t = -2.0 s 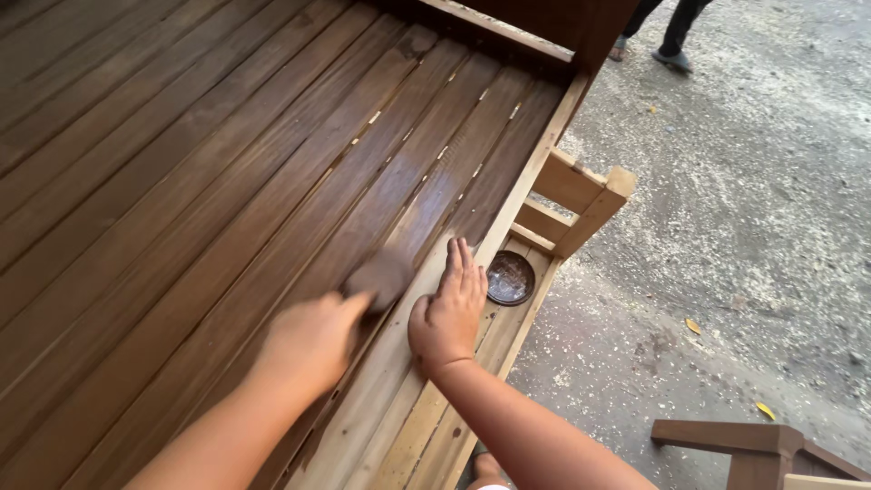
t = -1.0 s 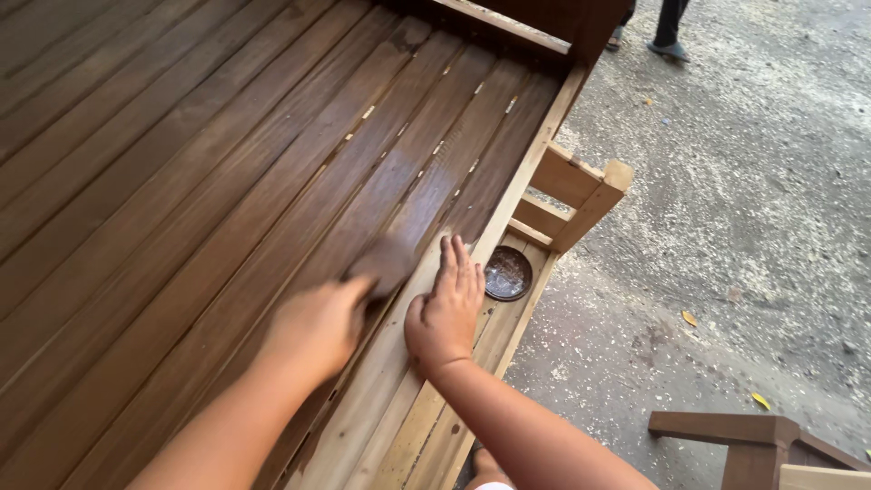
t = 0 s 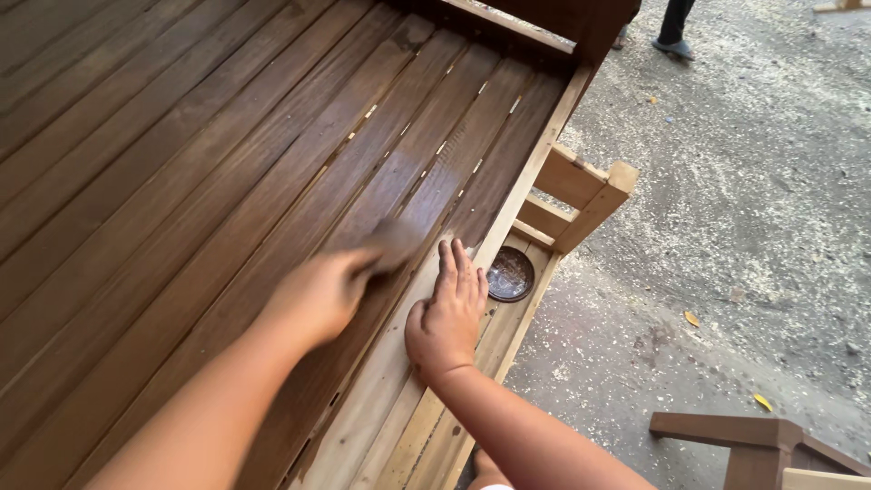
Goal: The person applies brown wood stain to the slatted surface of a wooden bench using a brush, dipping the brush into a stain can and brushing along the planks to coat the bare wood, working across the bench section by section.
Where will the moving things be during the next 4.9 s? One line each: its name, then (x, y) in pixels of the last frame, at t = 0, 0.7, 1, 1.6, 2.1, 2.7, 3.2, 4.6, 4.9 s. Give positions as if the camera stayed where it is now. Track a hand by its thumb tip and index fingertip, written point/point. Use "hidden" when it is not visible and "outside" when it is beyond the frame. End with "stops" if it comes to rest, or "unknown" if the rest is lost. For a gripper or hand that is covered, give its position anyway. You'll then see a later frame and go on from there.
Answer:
paintbrush with orange handle: (370, 259) (372, 243) (378, 241) (320, 350) (394, 210) (254, 463) (413, 224) (274, 386) (268, 405)
left hand: (367, 276)/(370, 256) (364, 258)/(371, 245) (369, 255)/(374, 241) (311, 375)/(316, 348) (399, 220)/(403, 212) outside/(265, 454) (406, 242)/(418, 231) (273, 414)/(289, 389) (267, 441)/(277, 427)
right hand: (429, 300)/(448, 242) (430, 298)/(446, 238) (430, 298)/(448, 241) (436, 301)/(453, 244) (434, 298)/(451, 237) (437, 302)/(453, 246) (437, 293)/(453, 234) (268, 423)/(262, 368) (262, 437)/(258, 385)

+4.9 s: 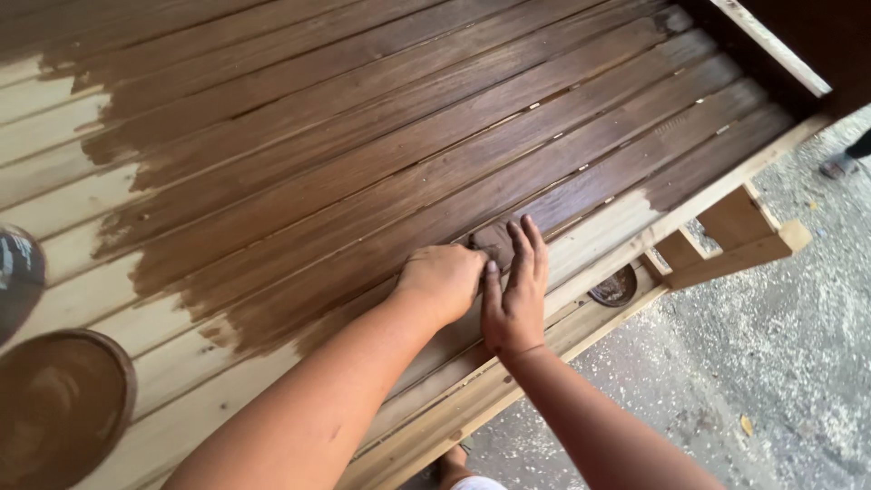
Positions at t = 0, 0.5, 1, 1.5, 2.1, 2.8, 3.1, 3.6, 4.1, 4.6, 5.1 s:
paintbrush with orange handle: (480, 253) (183, 476) (255, 444) (178, 479) (315, 373) (129, 486) (158, 457) (258, 413) outside (332, 379) outside
left hand: (470, 278)/(474, 274) outside/(207, 467) (234, 472)/(262, 449) outside/(193, 474) (284, 395)/(327, 366) outside/(157, 479) (140, 481)/(192, 447) (242, 435)/(275, 405) outside (326, 408)/(335, 405) outside
right hand: (494, 265)/(514, 226) (339, 387)/(379, 348) (364, 398)/(390, 358) (369, 418)/(387, 371) (365, 407)/(384, 356) (362, 414)/(384, 364) (365, 412)/(386, 360) (361, 415)/(380, 363) (365, 418)/(384, 366) (379, 409)/(393, 360) (294, 408)/(294, 359)

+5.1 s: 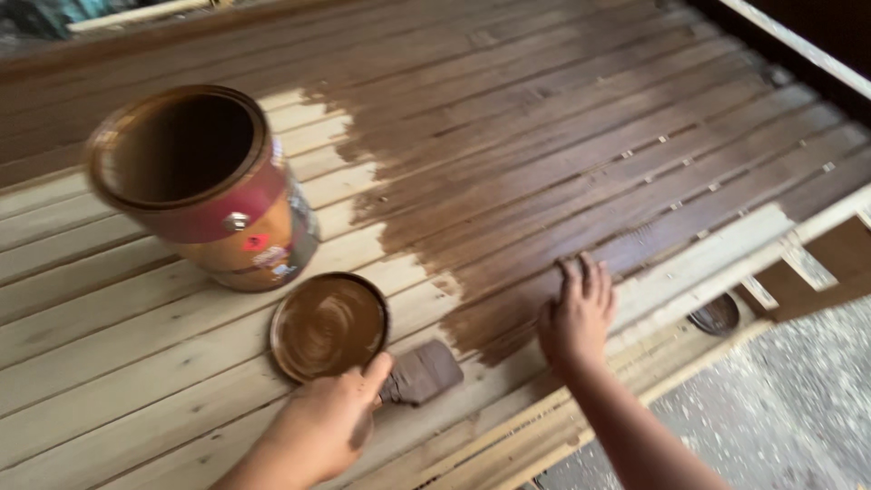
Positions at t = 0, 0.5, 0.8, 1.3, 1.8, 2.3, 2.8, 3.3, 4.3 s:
paintbrush with orange handle: (388, 387) (164, 154) (182, 153) (203, 152) (130, 173) (162, 221) (276, 330) (273, 308) (282, 309)
left hand: (365, 414)/(394, 355) (134, 174)/(143, 154) (199, 158)/(208, 160) (182, 161)/(192, 147) (107, 195)/(114, 197) (130, 250)/(128, 267) (257, 353)/(268, 342) (257, 350)/(251, 296) (296, 296)/(289, 298)
right hand: (551, 303)/(562, 260) (397, 348)/(414, 283) (381, 369)/(399, 300) (386, 366)/(399, 299) (383, 364)/(399, 298) (385, 363)/(400, 297) (385, 361)/(401, 296) stops

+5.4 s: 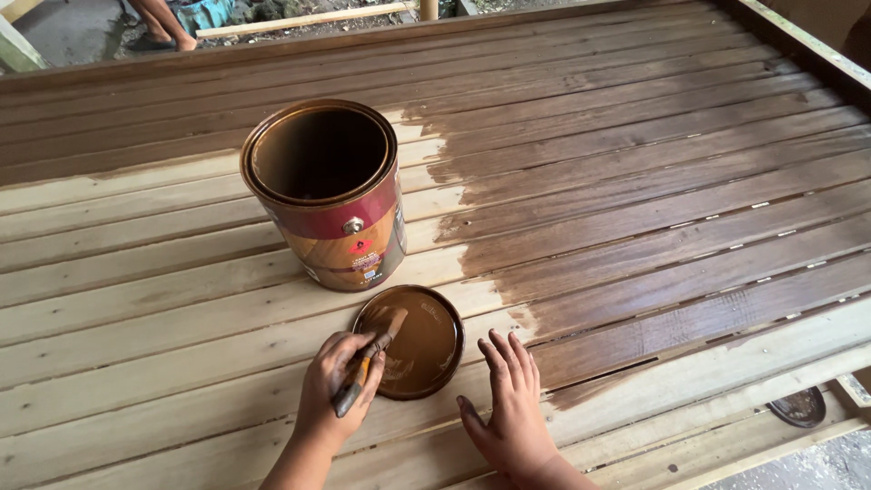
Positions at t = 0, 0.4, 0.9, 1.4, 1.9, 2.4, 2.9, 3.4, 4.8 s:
paintbrush with orange handle: (370, 354) (370, 347) (362, 376) (372, 374) (329, 346) (308, 365) (319, 360) (342, 382) (678, 451)
left hand: (380, 354)/(371, 340) (380, 346)/(373, 337) (376, 384)/(368, 363) (387, 387)/(379, 370) (345, 340)/(342, 336) (315, 355)/(314, 363) (330, 367)/(325, 344) (360, 386)/(352, 357) (682, 472)/(700, 457)
right hand: (463, 401)/(485, 339) (462, 403)/(486, 343) (464, 406)/(490, 346) (462, 408)/(486, 346) (465, 414)/(491, 353) (459, 429)/(484, 364) (462, 424)/(488, 360) (462, 422)/(485, 359) outside/(801, 481)

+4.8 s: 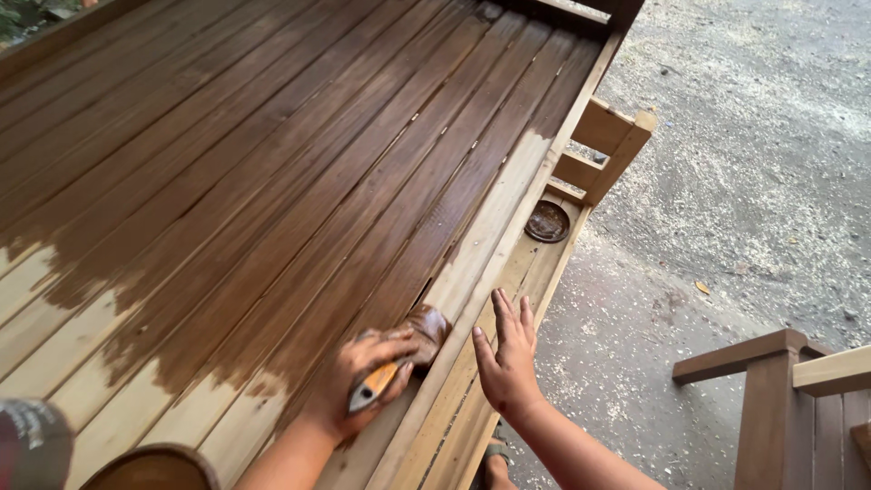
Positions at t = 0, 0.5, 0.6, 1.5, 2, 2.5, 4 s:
paintbrush with orange handle: (399, 358) (459, 205) (466, 187) (506, 167) (556, 95) (510, 200) (404, 383)
left hand: (410, 370)/(414, 349) (475, 196)/(472, 198) (478, 179)/(475, 184) (518, 173)/(514, 154) (570, 99)/(567, 92) (523, 206)/(524, 198) (422, 386)/(416, 355)
right hand: (477, 334)/(498, 293) (527, 216)/(546, 186) (533, 202)/(552, 171) (536, 174)/(559, 146) (542, 179)/(563, 149) (525, 245)/(550, 204) (468, 349)/(489, 303)

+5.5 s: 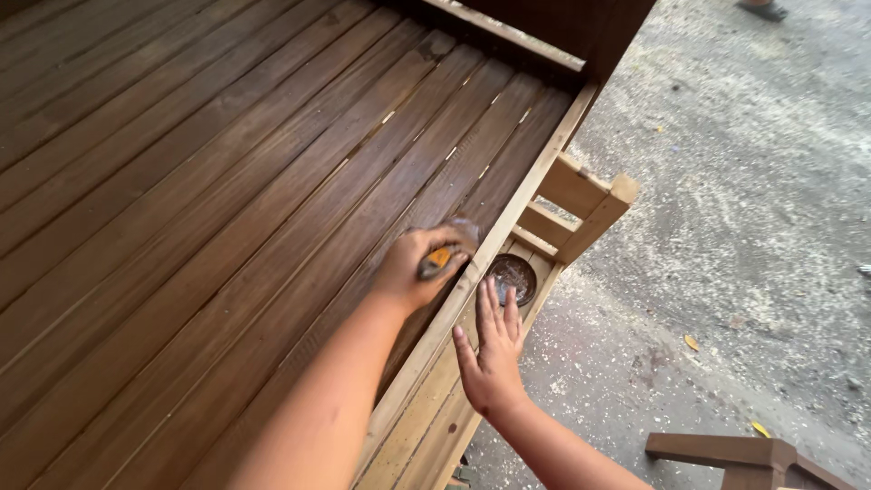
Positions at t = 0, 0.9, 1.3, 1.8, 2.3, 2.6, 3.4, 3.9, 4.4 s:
paintbrush with orange handle: (446, 250) (463, 234) (355, 403) (272, 476) (439, 241) (421, 276) (335, 414) (471, 213) (436, 270)
left hand: (464, 259)/(465, 243) (479, 242)/(477, 229) (370, 414)/(376, 389) outside (461, 252)/(439, 223) (442, 284)/(437, 271) (351, 424)/(350, 401) (490, 219)/(489, 208) (452, 274)/(453, 265)
right hand: (458, 330)/(484, 284) (455, 340)/(483, 292) (423, 398)/(459, 348) (415, 436)/(451, 384) (483, 388)/(519, 340) (458, 382)/(493, 334) (418, 409)/(437, 359) (480, 352)/(498, 308) (449, 383)/(471, 334)

